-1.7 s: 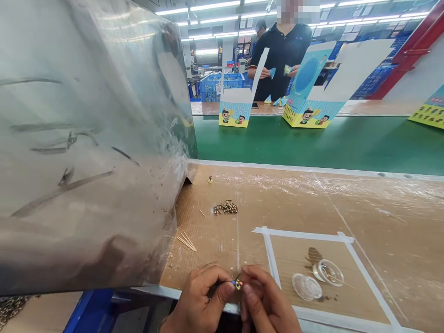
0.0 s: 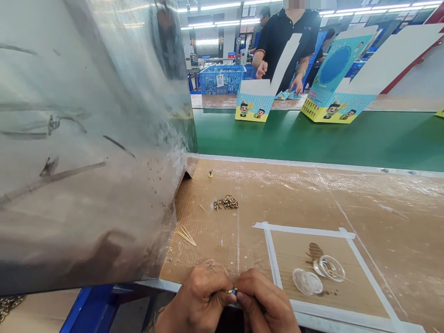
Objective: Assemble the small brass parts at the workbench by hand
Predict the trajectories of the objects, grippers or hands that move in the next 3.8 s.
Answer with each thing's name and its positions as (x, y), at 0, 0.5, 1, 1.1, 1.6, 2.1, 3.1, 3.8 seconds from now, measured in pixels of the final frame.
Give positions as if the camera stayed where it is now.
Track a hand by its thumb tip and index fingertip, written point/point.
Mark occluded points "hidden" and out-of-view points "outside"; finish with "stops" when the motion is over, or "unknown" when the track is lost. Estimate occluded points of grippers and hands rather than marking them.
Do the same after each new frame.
small blue and brass part: (232, 291) (230, 293) (232, 293) (229, 292) (232, 295) (230, 293) (232, 283) (232, 282)
left hand: (235, 293)/(224, 307) (231, 295)/(221, 308) (232, 296)/(223, 307) (232, 295)/(223, 307) (235, 296)/(223, 307) (235, 297)/(223, 307) (232, 287)/(233, 298) (233, 289)/(230, 295)
right hand: (242, 292)/(233, 303) (240, 294)/(231, 303) (240, 292)/(231, 303) (241, 293)/(231, 304) (240, 294)/(230, 304) (241, 295)/(232, 304) (241, 288)/(235, 296) (240, 287)/(232, 287)

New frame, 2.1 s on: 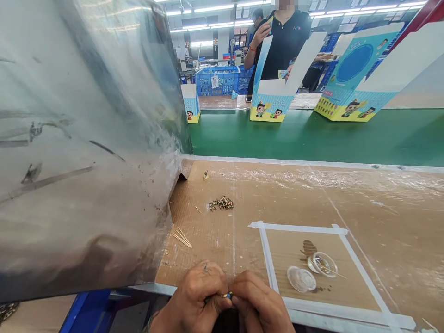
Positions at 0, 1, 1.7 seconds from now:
small blue and brass part: (228, 295) (230, 285) (230, 283)
left hand: (232, 299)/(220, 310) (229, 289)/(231, 300) (230, 290)/(228, 297)
right hand: (238, 297)/(229, 306) (239, 289)/(233, 298) (238, 288)/(230, 289)

